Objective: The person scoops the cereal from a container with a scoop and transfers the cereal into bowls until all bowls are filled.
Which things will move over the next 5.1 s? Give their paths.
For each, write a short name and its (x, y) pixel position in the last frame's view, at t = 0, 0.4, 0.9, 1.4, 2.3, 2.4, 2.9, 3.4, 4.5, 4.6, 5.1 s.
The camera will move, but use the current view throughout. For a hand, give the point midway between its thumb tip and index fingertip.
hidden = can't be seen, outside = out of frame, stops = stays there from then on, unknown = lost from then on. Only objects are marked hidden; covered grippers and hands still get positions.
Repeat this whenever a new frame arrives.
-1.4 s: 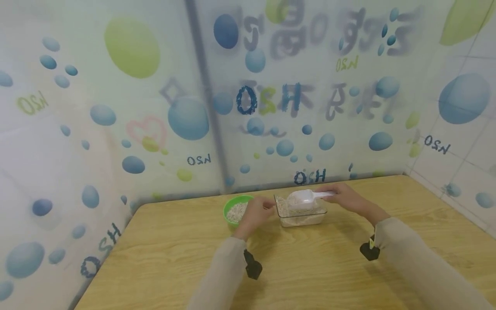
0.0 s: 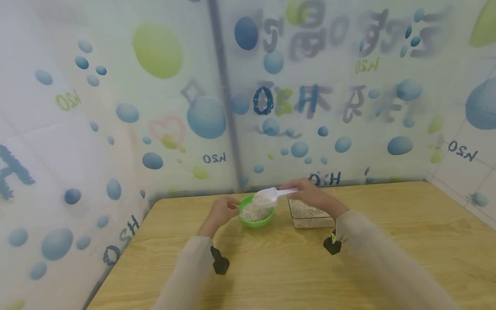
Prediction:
white plastic scoop: (270, 196) (261, 204) (258, 199) (264, 194) (272, 198) (271, 198) (274, 194) (288, 184) (325, 200) (323, 200) (316, 201)
left hand: (234, 208) (234, 211) (235, 211) (235, 210) (235, 209) (235, 210) (235, 209) (243, 204) (289, 209) stops
right hand: (279, 193) (269, 199) (265, 194) (270, 189) (278, 190) (277, 190) (279, 187) (295, 180) (329, 192) (328, 193) (320, 193)

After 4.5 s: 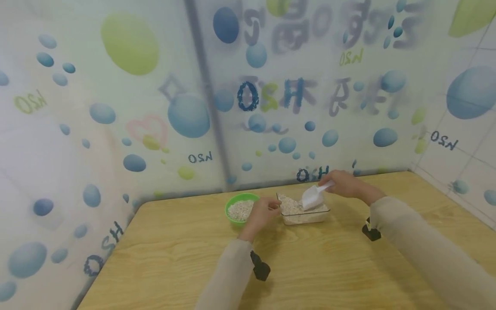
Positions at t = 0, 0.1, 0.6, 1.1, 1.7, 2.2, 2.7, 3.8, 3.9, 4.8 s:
white plastic scoop: (314, 196) (312, 196) (305, 197) (298, 199) (298, 200) (303, 195) (307, 189) (266, 193) (264, 194) (249, 204)
left hand: (278, 206) (279, 207) (279, 207) (279, 208) (279, 208) (279, 207) (276, 207) (224, 203) (223, 205) (224, 211)
right hand: (318, 188) (316, 188) (309, 189) (304, 194) (305, 195) (312, 191) (316, 188) (276, 190) (273, 191) (258, 198)

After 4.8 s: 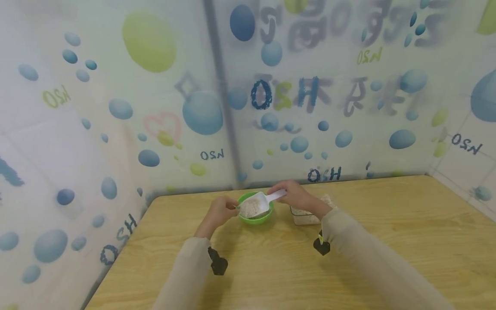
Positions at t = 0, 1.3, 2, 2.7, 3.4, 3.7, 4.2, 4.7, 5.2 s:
white plastic scoop: (260, 202) (271, 191) (271, 186) (305, 184) (327, 200) (321, 203) (316, 204) (309, 203) (305, 198)
left hand: (234, 208) (234, 208) (233, 208) (268, 203) (290, 208) stops
right hand: (269, 197) (279, 184) (280, 181) (314, 179) (333, 193) (327, 197) (321, 199) (316, 195) (310, 187)

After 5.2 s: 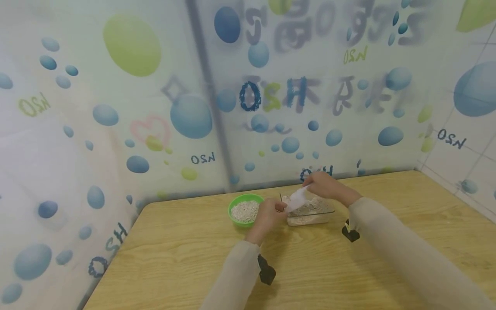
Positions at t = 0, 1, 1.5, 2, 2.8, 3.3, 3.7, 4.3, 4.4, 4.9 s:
white plastic scoop: (298, 198) (301, 199) (306, 194) (306, 189) (272, 190) (265, 191) (261, 193) stops
left hand: (284, 211) (284, 210) (283, 210) (269, 202) (229, 204) (227, 210) stops
right hand: (302, 187) (309, 193) (314, 190) (314, 186) (280, 186) (273, 187) (269, 189) stops

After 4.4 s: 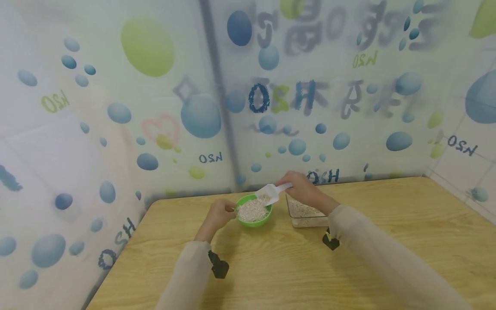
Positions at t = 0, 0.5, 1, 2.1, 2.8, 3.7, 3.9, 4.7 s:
white plastic scoop: (270, 193) (269, 195) (270, 191) (324, 196) (322, 199) (309, 199) (304, 199) (306, 205)
left hand: (232, 210) (232, 210) (232, 210) (282, 207) (289, 209) stops
right hand: (277, 188) (275, 189) (278, 186) (327, 188) (329, 191) (315, 191) (311, 190) (313, 200)

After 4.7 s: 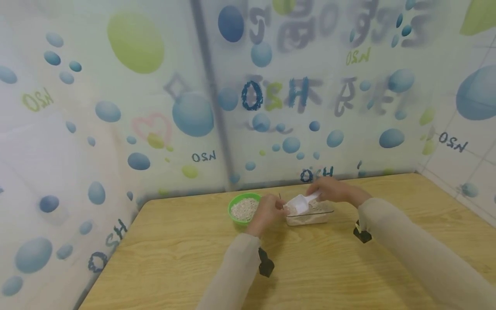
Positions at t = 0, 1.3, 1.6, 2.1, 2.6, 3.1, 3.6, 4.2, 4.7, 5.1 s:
white plastic scoop: (300, 203) (307, 198) (305, 190) (278, 188) (258, 191) (253, 196) (256, 195) (266, 183) (295, 180) (314, 193)
left hand: (283, 209) (278, 206) (268, 200) (234, 197) (227, 207) (226, 210) (226, 209) (224, 207) (260, 199) (283, 208)
right hand: (307, 198) (316, 194) (314, 188) (288, 184) (267, 188) (261, 190) (264, 186) (273, 178) (302, 174) (317, 182)

